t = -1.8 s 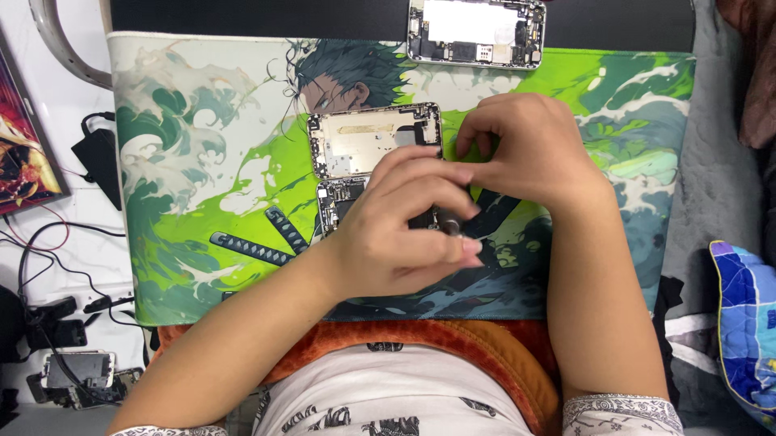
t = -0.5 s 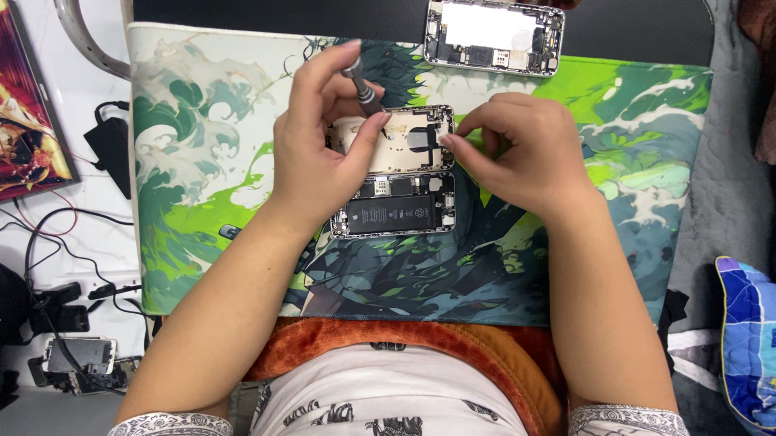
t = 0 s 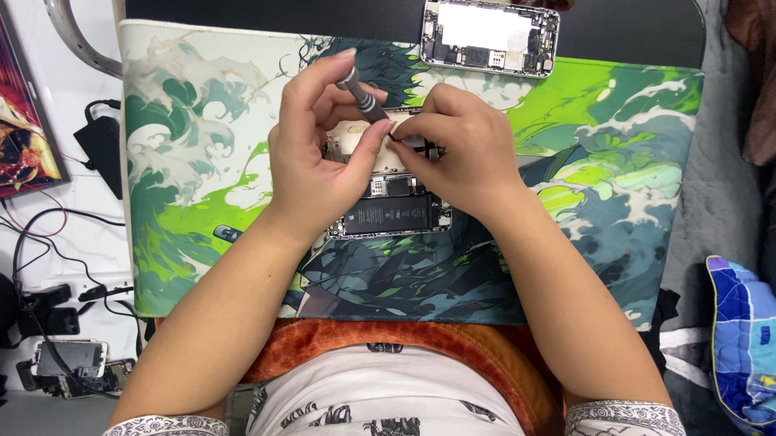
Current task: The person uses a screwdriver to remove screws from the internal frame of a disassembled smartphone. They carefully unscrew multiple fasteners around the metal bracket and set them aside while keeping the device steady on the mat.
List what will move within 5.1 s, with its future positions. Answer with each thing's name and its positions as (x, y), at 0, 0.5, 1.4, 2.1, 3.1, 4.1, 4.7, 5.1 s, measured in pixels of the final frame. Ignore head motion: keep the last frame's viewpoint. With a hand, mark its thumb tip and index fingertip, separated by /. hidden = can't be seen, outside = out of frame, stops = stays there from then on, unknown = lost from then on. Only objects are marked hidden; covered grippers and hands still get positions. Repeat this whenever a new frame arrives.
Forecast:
silver precision screwdriver: (366, 103) (362, 97) (390, 115) (396, 123) (432, 198) (444, 205) (458, 244) (452, 235)
left hand: (385, 123)/(343, 67) (381, 115)/(341, 59) (407, 136)/(374, 83) (412, 142)/(393, 90) (442, 217)/(432, 174) (452, 226)/(454, 188) (468, 267)/(476, 264) (468, 262)/(462, 260)
right hand: (394, 145)/(400, 134) (438, 122)/(445, 110) (413, 151)/(417, 140) (415, 155)/(419, 144) (454, 177)/(476, 160) stops

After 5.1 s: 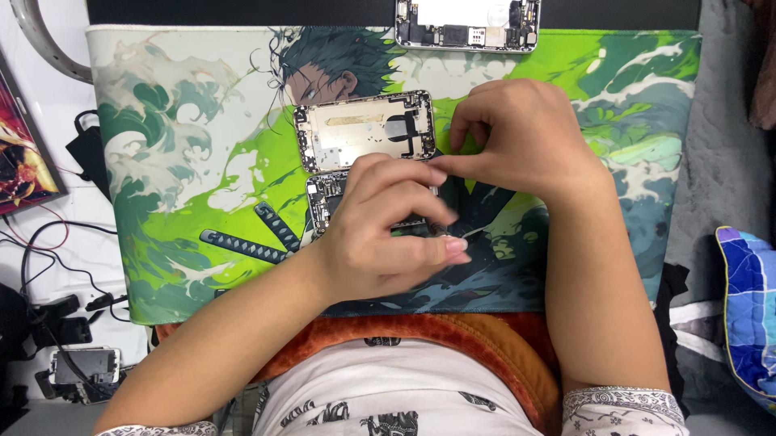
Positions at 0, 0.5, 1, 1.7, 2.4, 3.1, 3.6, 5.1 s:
silver precision screwdriver: (435, 228) (445, 216) (329, 86) (362, 109) (379, 129) (377, 133) (414, 200) (439, 236)
left hand: (455, 254)/(446, 253) (443, 231)/(475, 225) (346, 104)/(293, 53) (382, 129)/(337, 81) (395, 142)/(369, 102) (397, 150)/(365, 111) (429, 218)/(416, 181) (456, 264)/(461, 265)
right hand: (440, 161)/(461, 144) (438, 164)/(459, 143) (433, 147)/(466, 139) (400, 149)/(401, 133) (406, 150)/(405, 137) (414, 153)/(412, 135) (434, 169)/(460, 146) (438, 167)/(460, 145)

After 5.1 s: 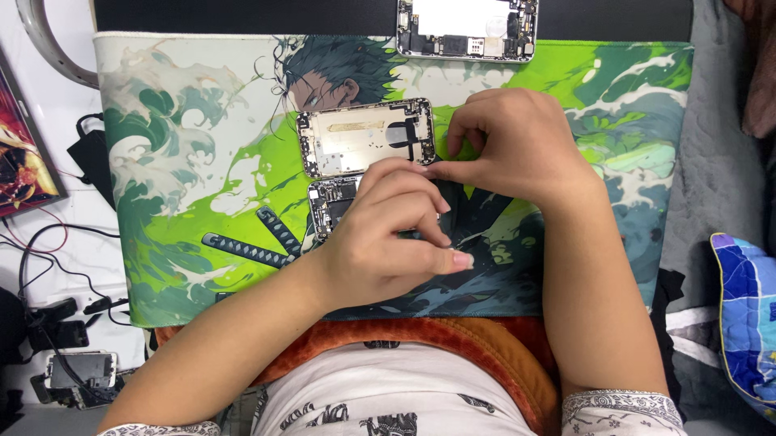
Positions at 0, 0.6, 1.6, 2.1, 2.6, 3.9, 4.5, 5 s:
silver precision screwdriver: (439, 237) (443, 243) (361, 118) (370, 126) (388, 145) (415, 196) (416, 205) (351, 117)
left hand: (455, 266)/(460, 266) (443, 263)/(463, 268) (377, 135)/(348, 86) (388, 145)/(355, 100) (399, 159)/(385, 121) (415, 210)/(422, 216) (437, 222)/(419, 227) (371, 142)/(341, 86)
right hand: (438, 171)/(460, 150) (437, 171)/(458, 151) (410, 158)/(412, 141) (399, 161)/(402, 147) (406, 163)/(407, 151) (437, 174)/(457, 151) (434, 169)/(455, 150) (430, 180)/(454, 155)

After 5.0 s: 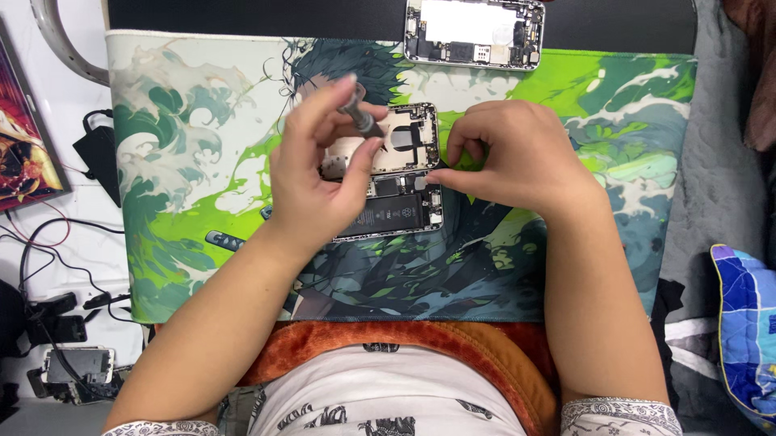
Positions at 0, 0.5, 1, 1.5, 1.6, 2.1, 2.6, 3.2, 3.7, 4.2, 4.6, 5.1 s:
silver precision screwdriver: (363, 119) (375, 127) (384, 140) (399, 157) (407, 160) (385, 150) (390, 152) (405, 170) (400, 176) (404, 184) (398, 184) (400, 179)
left hand: (380, 144)/(355, 89) (382, 144)/(373, 94) (397, 158)/(375, 110) (406, 170)/(401, 135) (408, 171)/(409, 142) (394, 167)/(384, 123) (400, 172)/(395, 125) (412, 194)/(410, 164) (402, 186)/(403, 190) (415, 197)/(417, 202) (422, 200)/(396, 204) (424, 198)/(407, 198)
right hand: (435, 183)/(459, 159) (411, 173)/(413, 153) (405, 169)/(406, 158) (414, 175)/(429, 161) (413, 176)/(442, 161) (435, 155)/(451, 139) (433, 174)/(456, 154) stops

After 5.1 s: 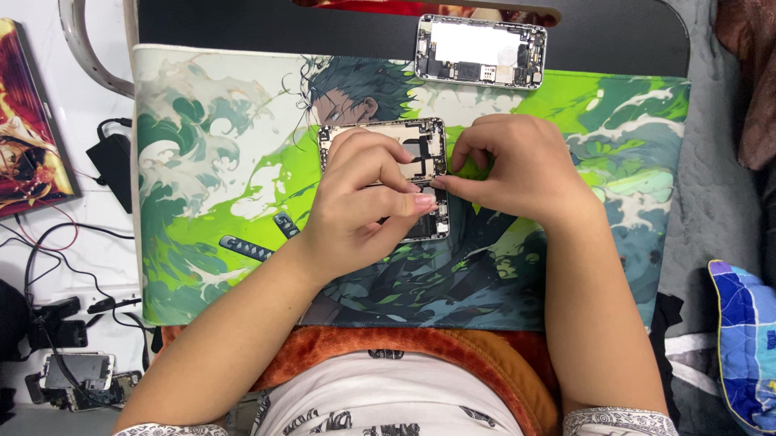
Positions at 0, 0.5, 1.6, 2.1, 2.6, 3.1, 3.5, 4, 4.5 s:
silver precision screwdriver: (412, 190) (374, 141) (370, 129) (380, 145) (394, 159) (390, 152) (360, 125) (356, 120) (425, 195)
left hand: (435, 209)/(420, 209) (383, 156)/(367, 113) (382, 143)/(363, 102) (397, 160)/(369, 112) (404, 171)/(395, 135) (403, 168)/(380, 124) (375, 142)/(325, 89) (362, 126)/(315, 72) (438, 214)/(433, 170)
right hand: (443, 187)/(463, 168) (441, 189)/(463, 171) (428, 164)/(431, 155) (405, 181)/(407, 170) (413, 182)/(411, 163) (414, 183)/(419, 168) (451, 159)/(476, 163) (439, 186)/(468, 173) (447, 186)/(465, 173)

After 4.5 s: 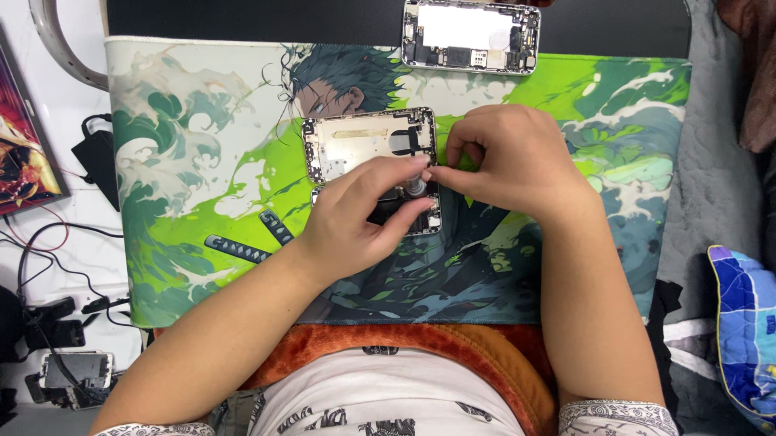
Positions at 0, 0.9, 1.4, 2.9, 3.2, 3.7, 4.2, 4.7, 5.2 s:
silver precision screwdriver: (415, 187) (428, 211) (437, 225) (436, 230) (434, 240) (437, 231) (426, 200) (349, 109) (352, 120)
left hand: (429, 206)/(421, 160) (439, 228)/(440, 189) (443, 242)/(451, 213) (450, 254)/(454, 261) (456, 270)/(436, 266) (452, 255)/(452, 262) (425, 223)/(438, 176) (364, 131)/(326, 76) (376, 142)/(317, 87)
right hand: (440, 177)/(458, 163) (436, 175)/(458, 162) (431, 177)/(460, 164) (437, 174)/(460, 161) (437, 175)/(460, 163) (438, 176)/(461, 161) (444, 174)/(458, 160) (429, 160)/(452, 155) (412, 160)/(415, 151)

